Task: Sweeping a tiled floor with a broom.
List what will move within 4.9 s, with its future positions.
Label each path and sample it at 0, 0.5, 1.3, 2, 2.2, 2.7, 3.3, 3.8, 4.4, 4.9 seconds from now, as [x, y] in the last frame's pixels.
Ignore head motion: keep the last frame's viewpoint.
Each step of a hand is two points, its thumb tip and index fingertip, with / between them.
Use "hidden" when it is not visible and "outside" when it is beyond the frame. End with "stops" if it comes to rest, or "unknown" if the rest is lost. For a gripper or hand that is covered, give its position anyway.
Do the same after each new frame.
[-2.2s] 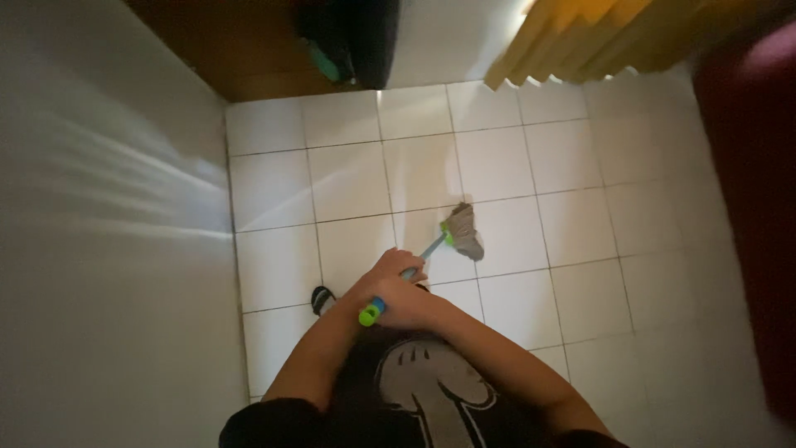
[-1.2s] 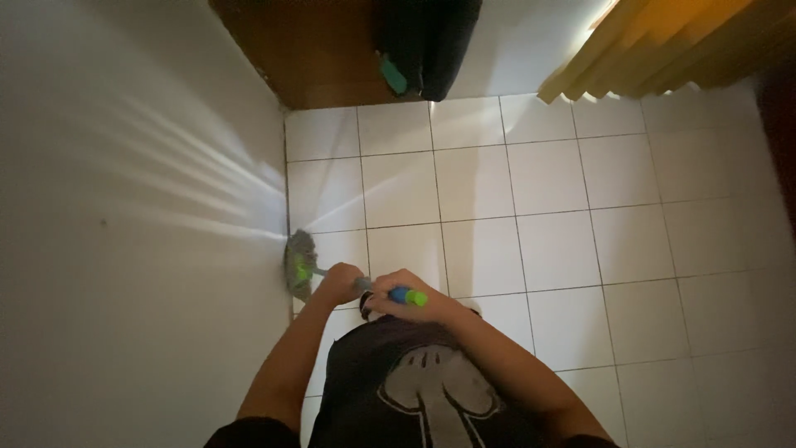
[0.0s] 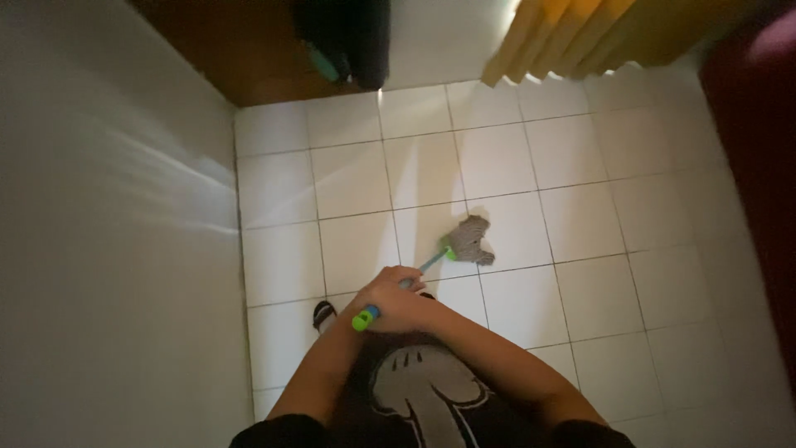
string mop with blue handle and green fittings: [430, 263] [385, 286] [330, 286] [426, 268] [427, 257] [407, 265] [340, 290] [389, 278] [478, 265] [404, 287]
left hand: [422, 289]/[420, 278] [386, 309]/[380, 307] [366, 306]/[366, 297] [417, 291]/[423, 289] [407, 275]/[409, 264] [416, 284]/[399, 294] [437, 321]/[438, 305] [447, 353]/[418, 331] [450, 313]/[421, 315] [419, 331]/[397, 348]
right hand: [364, 325]/[356, 317] [377, 351]/[391, 339] [363, 334]/[384, 328] [368, 317]/[364, 311] [370, 298]/[369, 280] [401, 301]/[388, 287] [358, 305]/[352, 306] [394, 301]/[394, 293] [442, 277]/[451, 280] [381, 314]/[383, 309]

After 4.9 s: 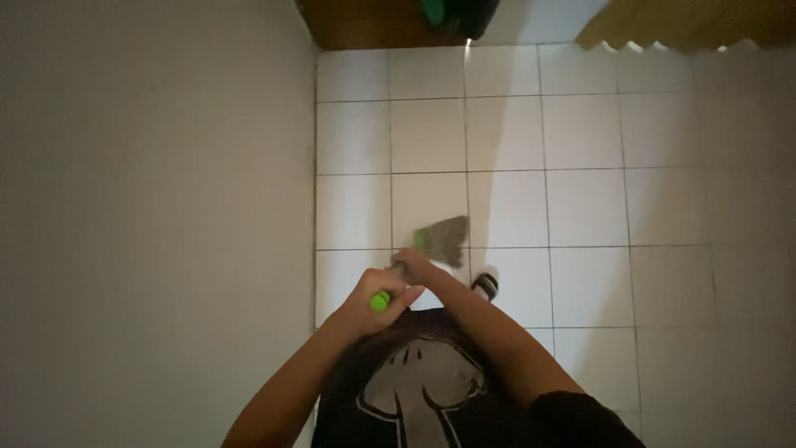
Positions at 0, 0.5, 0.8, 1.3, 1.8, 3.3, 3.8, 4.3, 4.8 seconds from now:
string mop with blue handle and green fittings: [418, 248] [331, 271] [377, 259] [479, 255] [509, 249] [427, 252] [511, 251] [464, 247] [355, 255]
left hand: [419, 293]/[395, 305] [434, 327]/[400, 326] [435, 342]/[411, 330] [445, 282]/[434, 283] [475, 281]/[463, 291] [441, 303]/[415, 293] [479, 281]/[455, 285] [460, 282]/[438, 295] [463, 307]/[434, 305]
right hand: [393, 270]/[396, 265] [347, 294]/[345, 285] [383, 289]/[385, 283] [461, 265]/[465, 259] [471, 264]/[475, 262] [432, 272]/[431, 261] [474, 257]/[482, 260] [424, 272]/[424, 268] [363, 285]/[366, 281]

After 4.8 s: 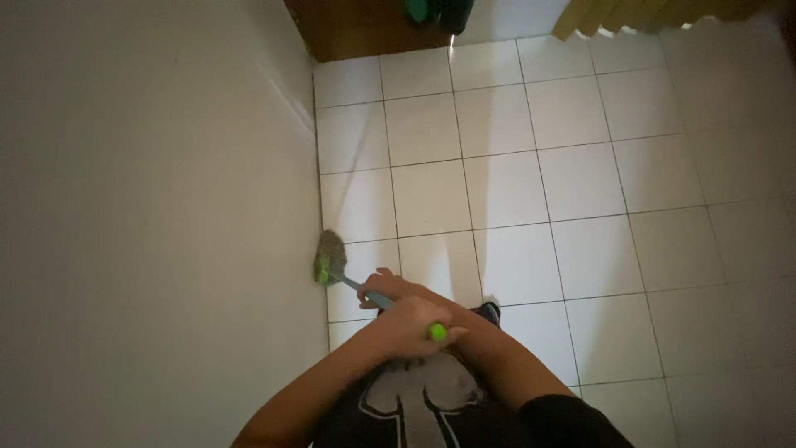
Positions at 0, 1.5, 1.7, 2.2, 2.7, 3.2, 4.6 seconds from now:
string mop with blue handle and green fittings: [353, 285] [499, 278] [459, 277] [386, 298] [430, 277] [514, 278] [386, 287]
left hand: [461, 335]/[432, 335] [482, 317]/[461, 327] [492, 325]/[474, 337] [490, 333]/[460, 338] [494, 327]/[464, 328] [512, 309]/[487, 315] [461, 343]/[432, 337]
right hand: [364, 310]/[367, 305] [459, 294]/[469, 292] [442, 298]/[434, 292] [389, 317]/[387, 311] [430, 286]/[431, 284] [495, 279]/[503, 281] [391, 304]/[396, 311]

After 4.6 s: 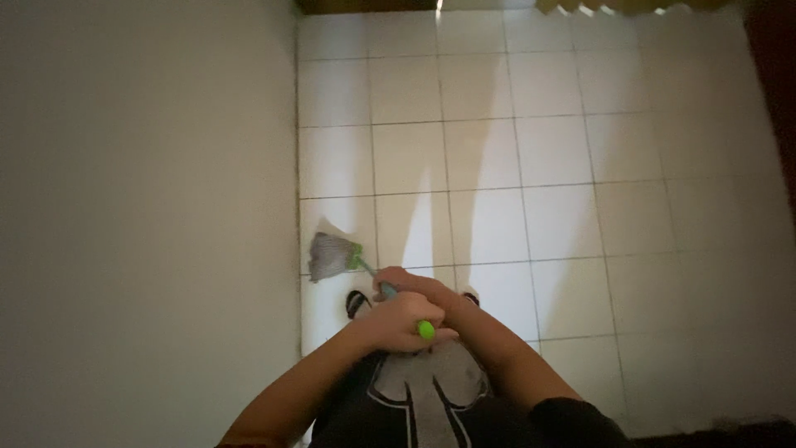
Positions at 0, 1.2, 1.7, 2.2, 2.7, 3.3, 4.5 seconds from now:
string mop with blue handle and green fittings: [372, 271] [483, 265] [390, 296] [429, 284] [516, 268] [485, 269] [465, 262]
left hand: [452, 342]/[422, 333] [495, 307]/[473, 318] [507, 336]/[471, 344] [510, 343]/[472, 339] [524, 315]/[500, 314] [494, 310]/[468, 318] [533, 329]/[503, 322]
right hand: [375, 284]/[380, 291] [448, 297]/[446, 289] [382, 314]/[383, 309] [431, 305]/[422, 294] [491, 274]/[492, 271] [440, 289]/[441, 279] [457, 279]/[455, 276]

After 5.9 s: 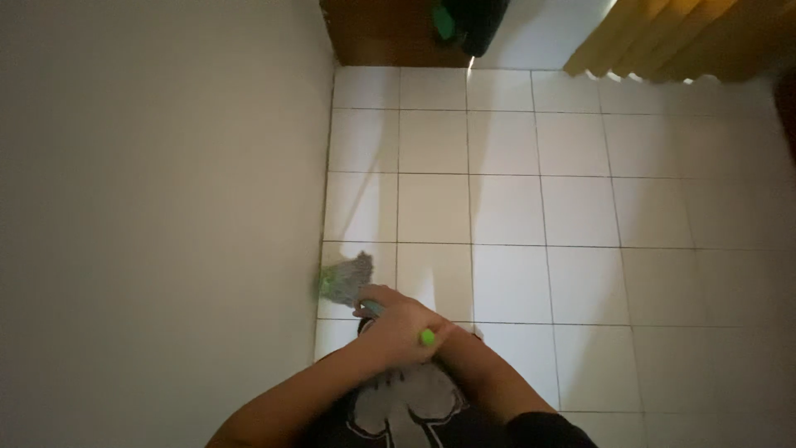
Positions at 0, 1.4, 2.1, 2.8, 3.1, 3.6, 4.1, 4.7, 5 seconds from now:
string mop with blue handle and green fittings: [363, 301] [544, 294] [402, 287] [410, 287] [474, 291] [535, 291] [441, 288] [391, 292] [444, 283]
left hand: [449, 331]/[440, 332] [513, 334]/[500, 334] [468, 323]/[439, 333] [467, 339]/[446, 337] [491, 333]/[470, 328] [505, 320]/[496, 324] [488, 336]/[463, 344] [482, 358]/[451, 349] [503, 362]/[474, 336]
right hand: [364, 316]/[357, 305] [503, 300]/[511, 302] [394, 307]/[393, 303] [404, 301]/[406, 302] [465, 306]/[464, 300] [491, 297]/[490, 295] [417, 308]/[415, 305] [394, 311]/[392, 305] [439, 297]/[436, 298]

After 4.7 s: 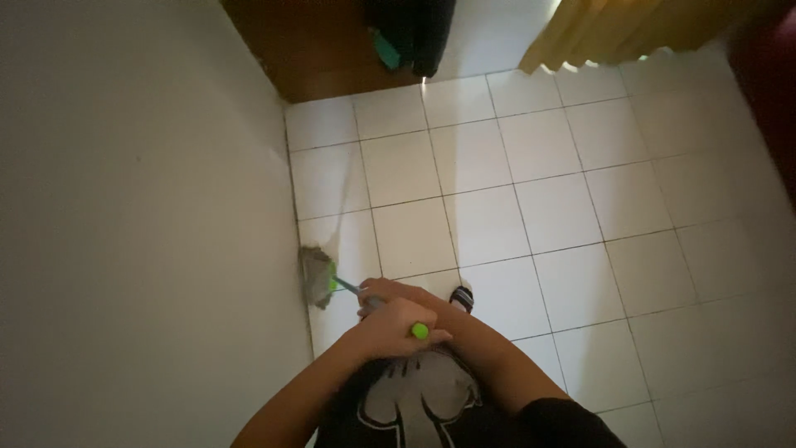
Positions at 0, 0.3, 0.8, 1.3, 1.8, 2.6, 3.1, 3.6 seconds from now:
string mop with blue handle and green fittings: [354, 290] [411, 273] [503, 264] [475, 263] [344, 283] [409, 257] [495, 248] [448, 254]
left hand: [445, 340]/[415, 336] [466, 341]/[435, 320] [498, 313]/[470, 306] [461, 304]/[435, 311] [422, 319]/[389, 330] [451, 317]/[427, 312] [472, 300]/[452, 300] [448, 307]/[422, 314]
right hand: [366, 309]/[363, 303] [414, 289]/[412, 290] [475, 272]/[484, 272] [436, 282]/[443, 280] [344, 303]/[344, 294] [403, 274]/[406, 267] [462, 256]/[471, 259] [416, 274]/[422, 271]

